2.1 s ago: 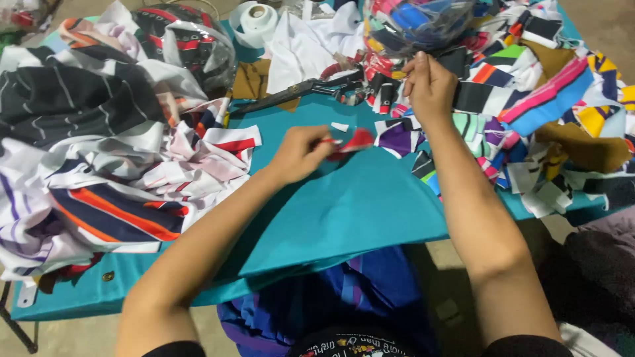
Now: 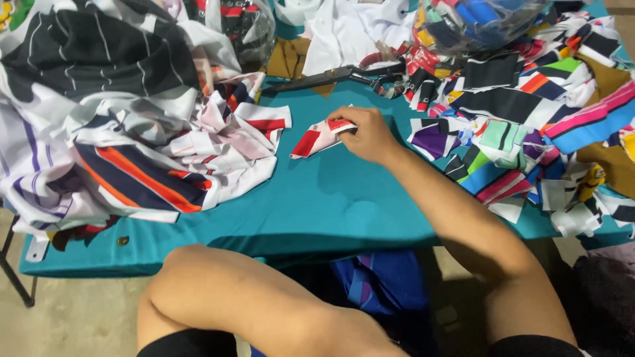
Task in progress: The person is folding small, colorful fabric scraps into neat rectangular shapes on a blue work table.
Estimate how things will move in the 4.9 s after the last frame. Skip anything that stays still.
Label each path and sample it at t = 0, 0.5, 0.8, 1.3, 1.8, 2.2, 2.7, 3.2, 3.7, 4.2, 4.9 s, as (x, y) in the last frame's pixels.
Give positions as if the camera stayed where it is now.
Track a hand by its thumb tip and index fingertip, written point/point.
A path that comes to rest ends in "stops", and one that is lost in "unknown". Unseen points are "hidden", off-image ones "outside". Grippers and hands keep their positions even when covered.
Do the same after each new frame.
red fabric strip with pale pink back: (319, 138) (322, 137) (344, 108) (353, 111) (362, 97) (368, 104) (329, 121) (343, 113) (343, 124) (326, 118) (313, 105)
right hand: (345, 127)/(328, 122) (341, 124)/(330, 117) (339, 112)/(333, 114) (371, 81)/(374, 84) (424, 64)/(425, 67) (420, 66)/(431, 59) (331, 120)/(335, 118) (314, 133)/(318, 123) (343, 133)/(325, 108) (329, 134)/(338, 125) (343, 121)/(346, 100)

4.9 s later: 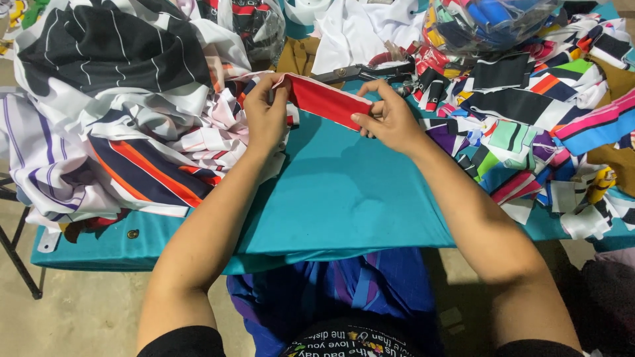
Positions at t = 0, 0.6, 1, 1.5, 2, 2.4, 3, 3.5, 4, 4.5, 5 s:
red fabric strip with pale pink back: (325, 101) (321, 105) (339, 97) (354, 93) (352, 110) (360, 113) (356, 123) (361, 119) (352, 129) (326, 149) (340, 140)
left hand: (283, 83)/(293, 76) (284, 87)/(293, 78) (304, 91)/(309, 90) (320, 101)/(321, 98) (324, 119)/(324, 121) (335, 129)/(325, 139) (333, 126)/(332, 112) (334, 142)/(341, 137) (337, 141)/(333, 140) (318, 123)/(324, 116) (328, 129)/(332, 121)
right hand: (354, 117)/(358, 97) (353, 125)/(350, 121) (375, 92)/(382, 72) (393, 72)/(390, 68) (389, 83)/(385, 75) (394, 78)/(389, 81) (384, 98)/(382, 85) (388, 94)/(392, 82) (349, 94)/(346, 94) (328, 147)/(320, 135) (347, 119)/(362, 114)

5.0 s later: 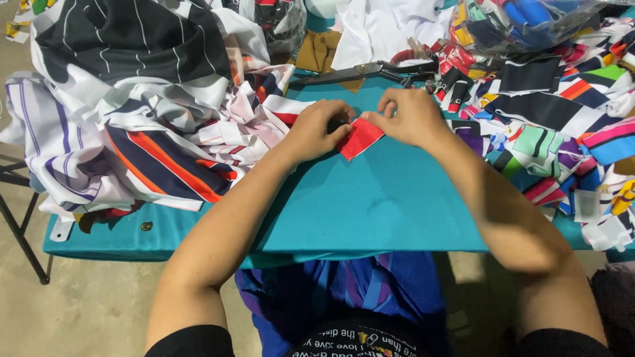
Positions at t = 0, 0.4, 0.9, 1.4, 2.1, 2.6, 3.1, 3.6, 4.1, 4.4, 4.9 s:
red fabric strip with pale pink back: (360, 138) (357, 140) (360, 117) (341, 135) (346, 148) (345, 150) (342, 151) (348, 154) (349, 155) (352, 156) (352, 139)
left hand: (350, 127)/(354, 119) (358, 136)/(364, 105) (346, 119)/(349, 115) (317, 109)/(331, 97) (344, 115)/(344, 114) (345, 129)/(344, 127) (334, 141)/(333, 132) (341, 146)/(349, 131) (344, 145)/(345, 134) (347, 144)/(348, 137) (347, 131)/(351, 130)
right hand: (368, 117)/(383, 112) (364, 124)/(362, 125) (373, 101)/(367, 99) (343, 154)/(347, 154) (360, 162)/(349, 160) (355, 165)/(354, 165) (351, 165)/(363, 167) (363, 152)/(367, 153) (353, 151)/(360, 139) (356, 149)/(360, 142) (362, 135)/(363, 136)

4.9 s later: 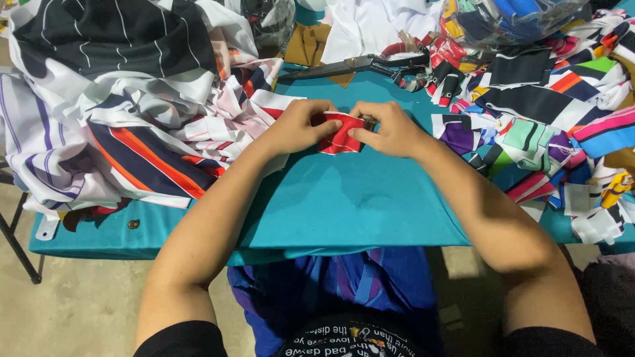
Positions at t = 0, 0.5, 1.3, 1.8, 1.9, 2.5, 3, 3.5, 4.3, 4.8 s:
red fabric strip with pale pink back: (341, 134) (343, 124) (349, 123) (357, 123) (358, 123) (355, 126) (349, 130) (348, 125) (347, 120) (346, 117)
left hand: (336, 126)/(340, 124) (335, 128)/(340, 124) (342, 126)/(345, 117) (345, 130)/(344, 123) (344, 131)/(344, 116) (340, 124)/(341, 118) (339, 120)/(339, 116) (347, 117)/(348, 98) (343, 118)/(343, 110) (341, 115)/(343, 108)
right hand: (352, 129)/(352, 131) (352, 122)/(350, 110) (362, 116)/(356, 110) (367, 110)/(363, 104) (369, 108)/(366, 102) (360, 111)/(356, 105) (354, 115)/(358, 109) (347, 119)/(349, 120) (352, 112)/(350, 107) (349, 111)/(349, 99)

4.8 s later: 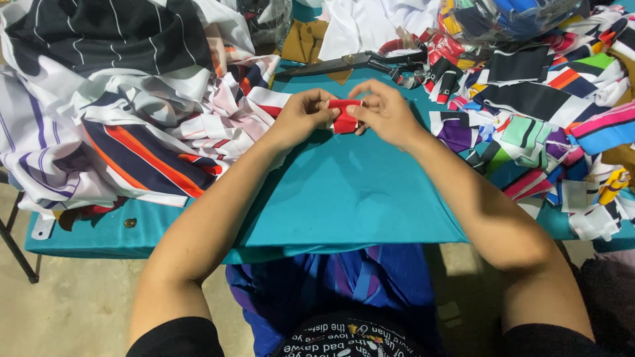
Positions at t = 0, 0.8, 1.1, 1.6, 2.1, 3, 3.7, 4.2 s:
left hand: (339, 113)/(341, 106) (347, 122)/(344, 117) (343, 117)/(342, 116) (340, 124)/(344, 122) (334, 113)/(336, 111) (341, 107)/(348, 113) (342, 112)/(342, 115) (337, 112)/(335, 113)
right hand: (348, 109)/(347, 97) (352, 103)/(350, 105) (357, 97)/(356, 93) (345, 110)/(346, 95) (362, 103)/(362, 89) (346, 104)/(345, 108) (357, 104)/(349, 105) (353, 102)/(352, 106)

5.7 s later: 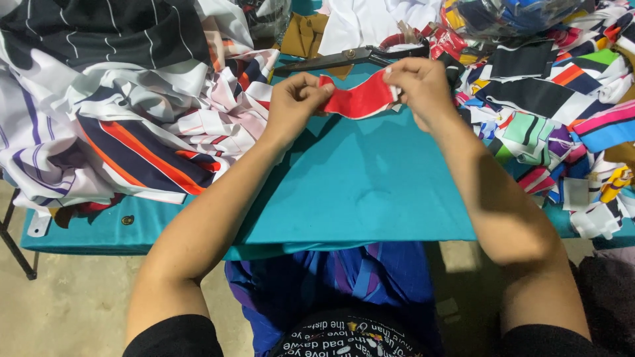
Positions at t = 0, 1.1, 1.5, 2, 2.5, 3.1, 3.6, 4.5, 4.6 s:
red fabric strip with pale pink back: (357, 100) (339, 110) (341, 112) (350, 118) (353, 114) (350, 114) (350, 121) (337, 126) (338, 125)
left hand: (331, 86)/(325, 94) (350, 116)/(341, 108) (345, 108)/(342, 107) (345, 102)/(348, 103) (344, 110)/(344, 106) (341, 113)/(342, 109) (343, 117)/(345, 116) (338, 113)/(340, 115) (338, 111)/(340, 116)
right hand: (385, 74)/(384, 77) (360, 100)/(347, 102) (355, 105)/(345, 100) (348, 114)/(345, 104) (351, 115)/(348, 111) (353, 116)/(348, 112) (351, 117)/(349, 107) (349, 115)/(344, 110) (353, 111)/(344, 110)

